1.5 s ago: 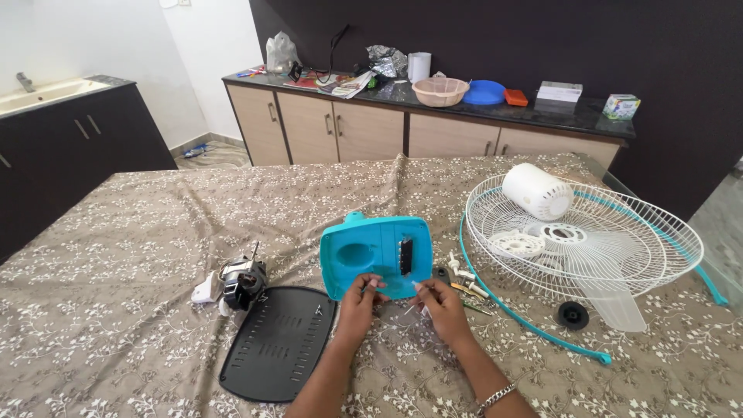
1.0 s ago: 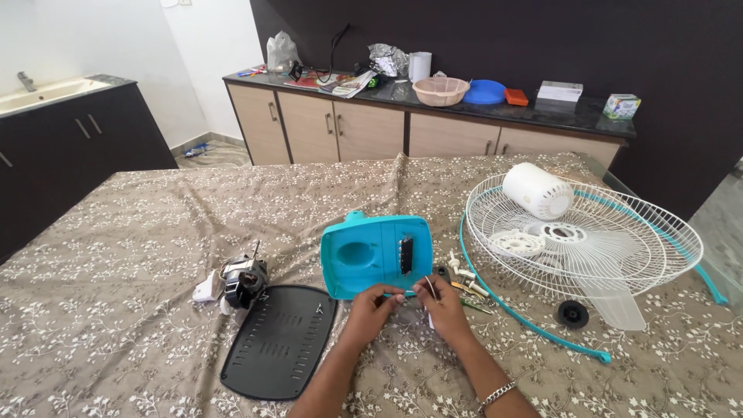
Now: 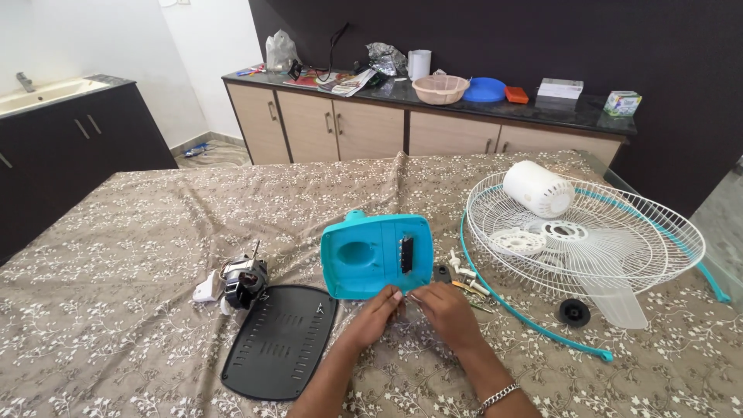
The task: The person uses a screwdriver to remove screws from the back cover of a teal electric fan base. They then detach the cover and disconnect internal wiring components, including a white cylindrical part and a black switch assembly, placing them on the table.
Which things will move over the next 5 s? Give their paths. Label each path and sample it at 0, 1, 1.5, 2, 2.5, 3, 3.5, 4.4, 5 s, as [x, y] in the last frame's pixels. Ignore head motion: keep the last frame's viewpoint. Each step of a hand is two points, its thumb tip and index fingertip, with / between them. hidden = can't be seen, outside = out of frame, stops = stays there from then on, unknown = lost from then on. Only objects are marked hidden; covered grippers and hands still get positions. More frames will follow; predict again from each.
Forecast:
white cylindrical capacitor with wires: [425, 322] [427, 328] [385, 311] [389, 315] [394, 319] [388, 312] [397, 318] stops
green-handled screwdriver: [474, 305] [474, 305] [465, 299] [457, 294] [442, 282] [429, 297] [449, 284] [426, 300] [425, 304]
left hand: [397, 293]/[402, 305] [403, 300]/[405, 291] [367, 277]/[371, 277] [409, 302]/[400, 297] [420, 337]/[411, 308] [406, 307]/[402, 302] [414, 325]/[410, 317] stops
right hand: [418, 302]/[415, 293] [413, 296]/[407, 297] [435, 286]/[436, 275] [442, 299]/[452, 287] [432, 280]/[435, 275] [420, 299]/[423, 296] [443, 274]/[442, 279] [438, 285]/[438, 305] [436, 291]/[440, 309]

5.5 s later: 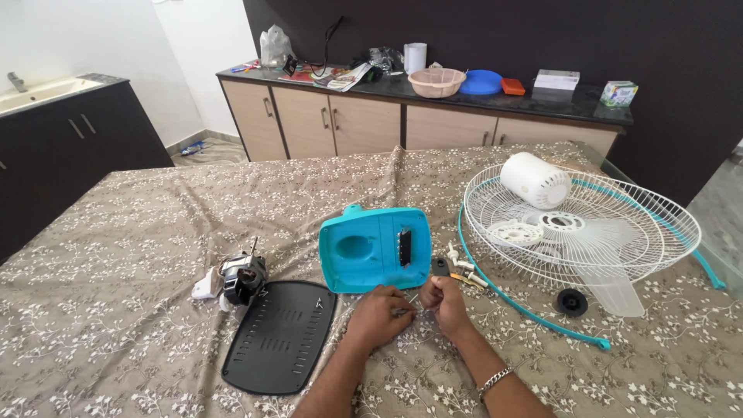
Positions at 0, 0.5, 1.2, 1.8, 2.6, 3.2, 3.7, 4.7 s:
green-handled screwdriver: [425, 293] [425, 293] [426, 292] [442, 303] stops
right hand: [438, 279]/[440, 297] [439, 280]/[443, 298] [438, 281]/[445, 299] [461, 274]/[462, 294] [446, 276]/[449, 297] [452, 272]/[455, 293] [459, 272]/[459, 293] [448, 275]/[452, 296]

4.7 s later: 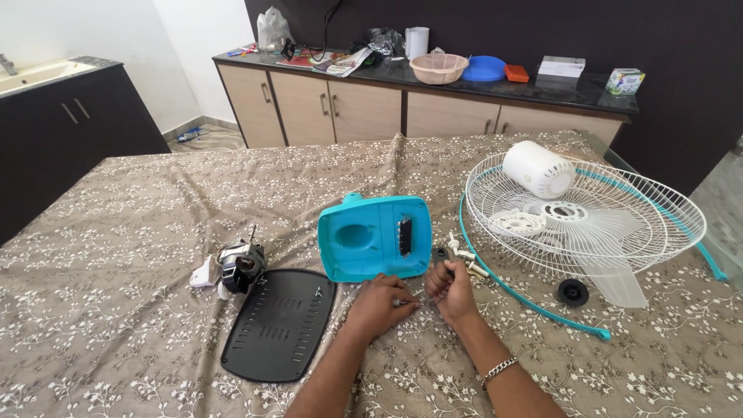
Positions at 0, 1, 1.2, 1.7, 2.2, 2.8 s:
white cylindrical capacitor with wires: [398, 302] [401, 304] [404, 307] [404, 306] [400, 300] [383, 284]
green-handled screwdriver: [438, 289] [446, 288] [446, 289] [446, 288] [466, 261] [440, 273]
left hand: [416, 309]/[413, 301] [416, 312]/[413, 305] [420, 314]/[419, 309] [420, 315]/[418, 309] [417, 305]/[419, 294] [401, 285]/[390, 255]
right hand: [448, 260]/[452, 282] [462, 258]/[462, 278] [460, 257]/[461, 279] [458, 257]/[460, 278] [476, 253]/[469, 247] [426, 264]/[432, 250]

